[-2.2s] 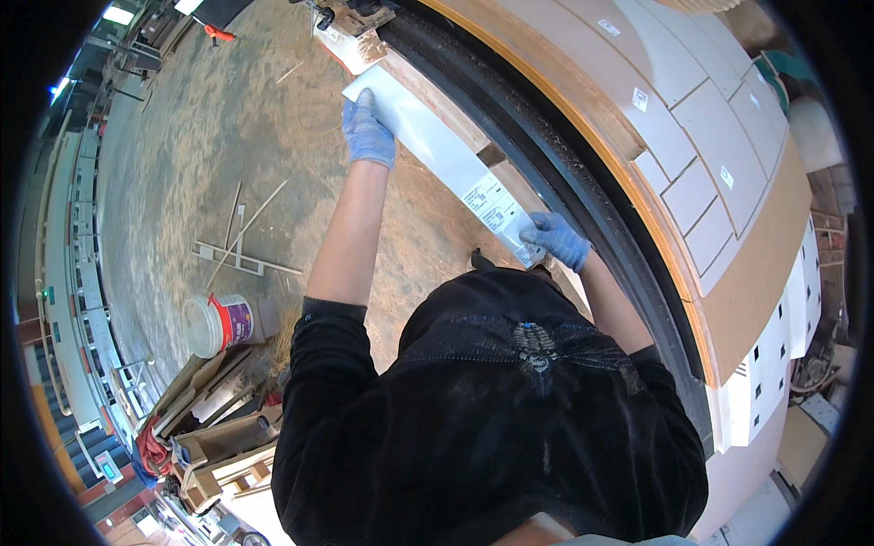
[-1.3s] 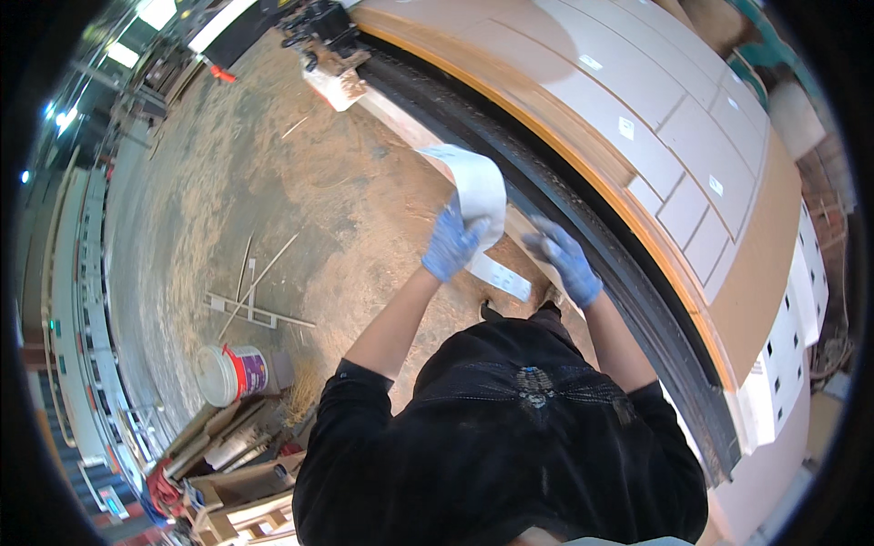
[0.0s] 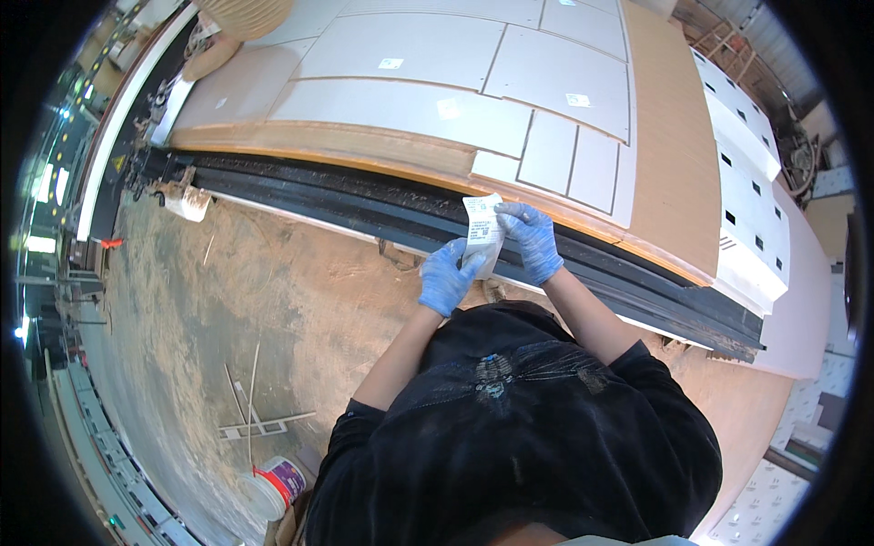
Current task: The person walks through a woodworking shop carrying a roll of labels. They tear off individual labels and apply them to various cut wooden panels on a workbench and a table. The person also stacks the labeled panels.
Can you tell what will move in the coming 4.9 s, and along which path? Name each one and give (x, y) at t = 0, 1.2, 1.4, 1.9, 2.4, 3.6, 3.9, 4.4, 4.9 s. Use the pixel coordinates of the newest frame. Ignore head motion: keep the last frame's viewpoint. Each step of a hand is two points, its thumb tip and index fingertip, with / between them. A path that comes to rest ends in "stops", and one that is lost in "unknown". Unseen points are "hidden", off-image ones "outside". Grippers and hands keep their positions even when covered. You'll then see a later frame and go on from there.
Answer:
long white label backing strip: (482, 232) (481, 209) (480, 219) (444, 210) (384, 216) (323, 301) (336, 278) (370, 185) (342, 176)
small white printed label: hidden hidden (474, 203) (518, 182) (556, 165) stops
small white printed label: hidden hidden hidden hidden hidden hidden (326, 267) (380, 122) (488, 6)
left hand: (480, 255)/(473, 246) (481, 219)/(475, 212) (479, 227)/(471, 218) (446, 227)/(441, 218) (340, 180)/(337, 170) (312, 305)/(316, 290) (334, 285)/(332, 268) (366, 190)/(364, 183) (331, 170)/(332, 171)
right hand: (500, 219)/(495, 209) (493, 207)/(485, 193) (495, 200)/(491, 196) (534, 178)/(545, 148) (441, 289)/(432, 277) (344, 318)/(329, 297) (345, 270)/(338, 257) (396, 110)/(396, 114) (487, 9)/(494, 4)

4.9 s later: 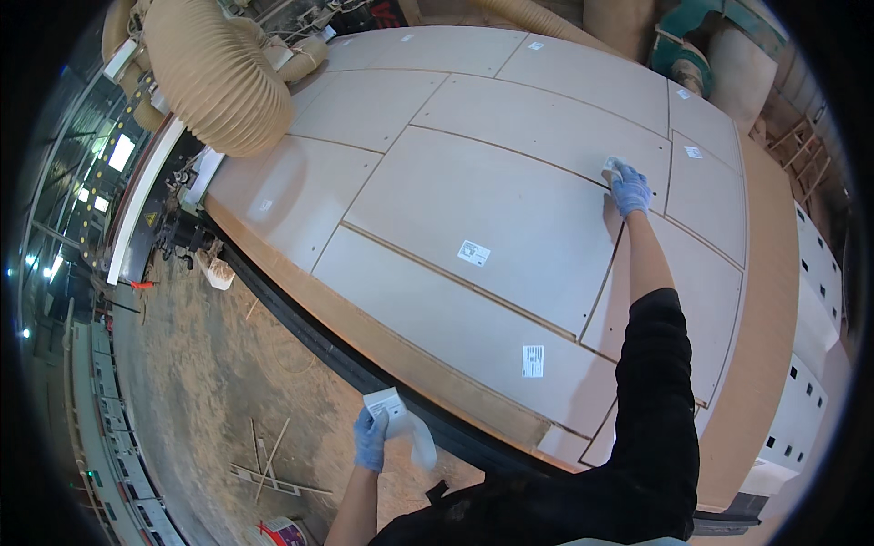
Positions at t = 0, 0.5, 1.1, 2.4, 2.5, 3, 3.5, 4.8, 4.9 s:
long white label backing strip: (396, 419) (392, 407) (276, 439) (209, 482) (206, 487) (186, 483) (186, 502) outside outside
small white printed label: (610, 169) (625, 187) (625, 187) hidden hidden hidden hidden hidden hidden
small white printed label: hidden hidden (263, 423) (183, 454) (179, 466) (168, 472) (171, 496) (189, 470) (191, 473)
small white printed label: hidden hidden hidden hidden hidden hidden (180, 497) (197, 478) (199, 480)
left hand: (385, 413)/(386, 405) (384, 400)/(387, 391) (264, 431)/(267, 418) (199, 480)/(195, 479) (197, 485)/(193, 482) (185, 482)/(186, 479) (182, 496)/(190, 499) outside outside
right hand: (609, 177)/(618, 166) (572, 207)/(581, 199) (281, 438)/(270, 423) (185, 453)/(185, 452) (184, 470)/(181, 465) (178, 477)/(171, 473) (176, 494)/(173, 495) (195, 476)/(190, 469) (196, 477)/(191, 471)

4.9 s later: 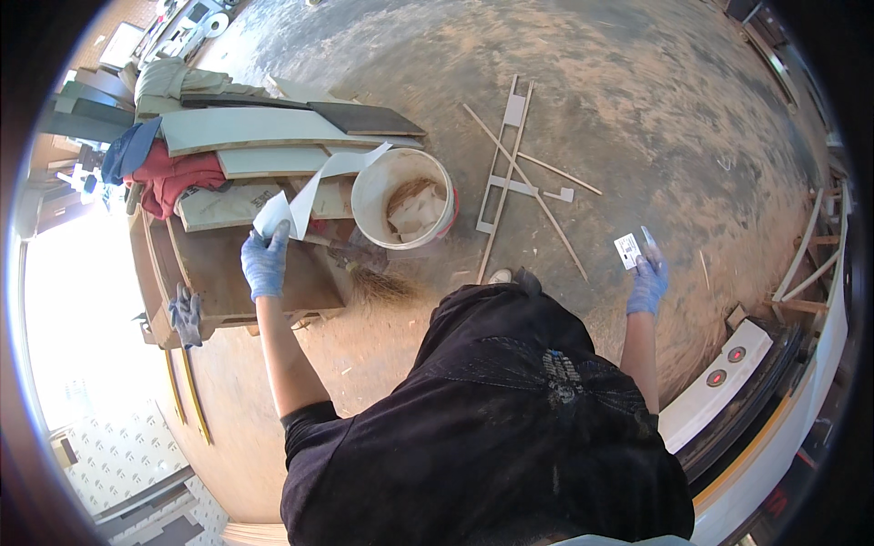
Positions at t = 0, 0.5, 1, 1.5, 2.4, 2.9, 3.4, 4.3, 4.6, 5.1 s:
long white label backing strip: (306, 195) (322, 215) (449, 190) hidden hidden hidden hidden hidden hidden hidden
small white printed label: (649, 242) (630, 229) (700, 257) (769, 367) (788, 406) (750, 480) (734, 503) (723, 523) stops
small white printed label: (628, 251) (610, 240) (674, 262) (757, 362) (805, 346) (804, 397) (780, 455) (769, 476) (770, 479) (773, 472)
left hand: (283, 224)/(276, 223) (300, 223)/(298, 216) (477, 211)/(469, 191) (730, 349)/(728, 345) (796, 335)/(793, 332) (797, 388)/(797, 386) (777, 446)/(778, 443) (766, 472)/(771, 471) (764, 471)/(768, 473) (777, 454)/(775, 455)
right hand: (638, 260)/(652, 244) (621, 246)/(632, 229) (669, 278)/(685, 265) (742, 371)/(754, 373) (779, 411)/(777, 416) (745, 483)/(741, 487) (730, 503)/(726, 507) (725, 514)/(718, 525) (732, 507)/(722, 520) (745, 479)/(738, 490)

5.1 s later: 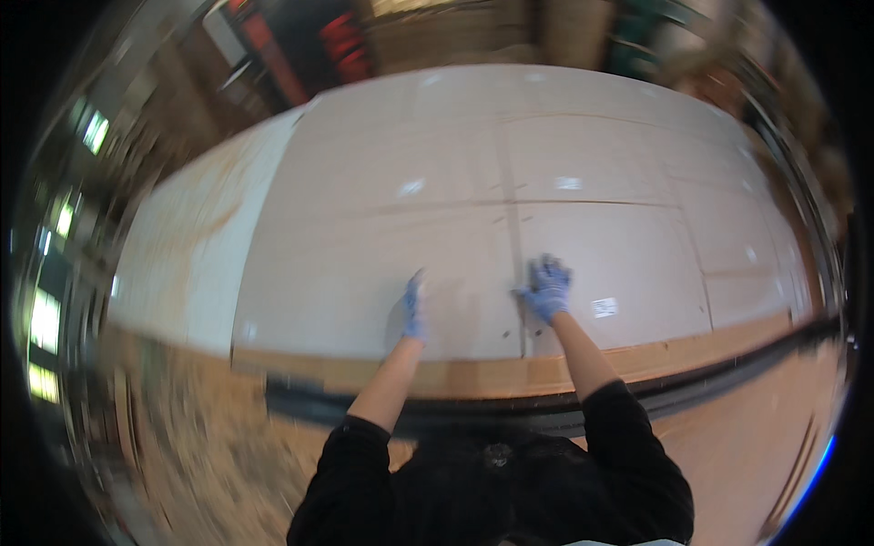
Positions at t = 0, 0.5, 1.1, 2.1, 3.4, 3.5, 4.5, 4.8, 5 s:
left hand: (418, 284)/(419, 270) (304, 490)/(312, 471) outside outside outside outside unknown
right hand: (519, 288)/(535, 260) (389, 454)/(384, 439) outside outside outside outside unknown

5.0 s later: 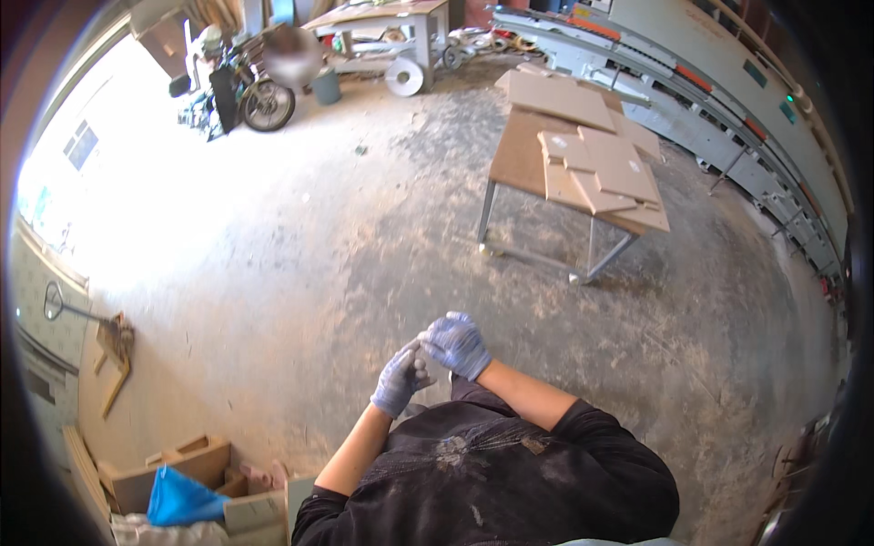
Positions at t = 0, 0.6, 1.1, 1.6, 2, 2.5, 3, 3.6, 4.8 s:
left hand: (412, 349)/(422, 339) (434, 204)/(443, 206) (403, 123)/(410, 127) (436, 65)/(438, 69) (434, 61)/(436, 67) (467, 40)/(468, 45) (516, 49)/(519, 54) (546, 67)/(551, 74) (550, 88)/(549, 93)
right hand: (426, 343)/(425, 338) (446, 191)/(448, 193) (416, 123)/(417, 127) (477, 93)/(478, 96) (499, 87)/(500, 89) (523, 85)/(532, 88) (530, 88)/(536, 88) (553, 81)/(555, 87) (542, 88)/(537, 96)

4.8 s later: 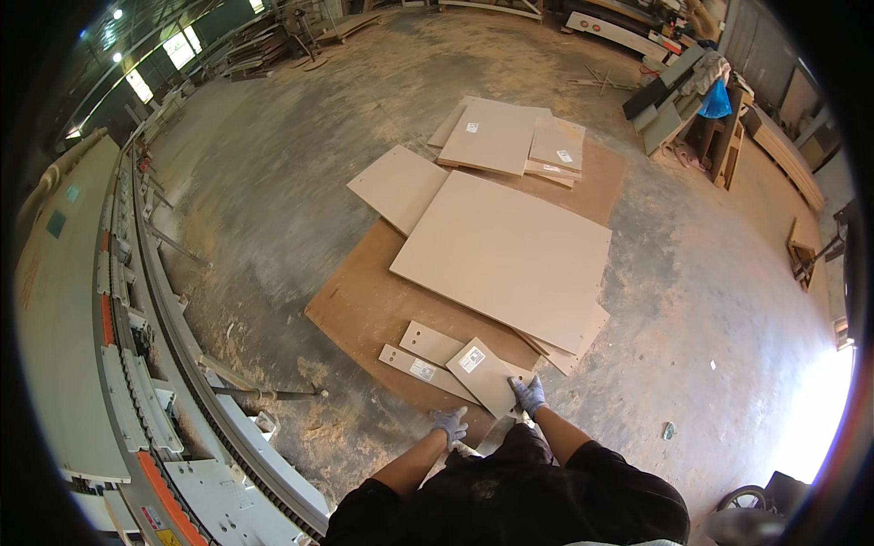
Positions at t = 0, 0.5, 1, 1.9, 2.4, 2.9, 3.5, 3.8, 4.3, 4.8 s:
wheeled table loaded with wooden panels: (492, 246) (506, 211) (510, 174) (512, 122) (502, 99) (497, 81) (488, 56) (483, 47) (479, 34) (476, 23)
left hand: (466, 409)/(461, 411) (493, 364)/(474, 359) (459, 296)/(435, 265) (494, 196)/(460, 178) (500, 153)/(468, 140) (502, 117)/(475, 107) (498, 76)/(474, 72) (493, 62)/(471, 58) (487, 44)/(468, 42) (480, 32)/(464, 29)
right hand: (511, 380)/(521, 373) (544, 312)/(551, 313) (556, 321)/(568, 322) (574, 219)/(580, 225) (570, 171)/(578, 179) (568, 134)/(575, 140) (547, 84)/(550, 92) (539, 69)/(542, 77) (528, 52)/(531, 58) (516, 36)/(519, 42)

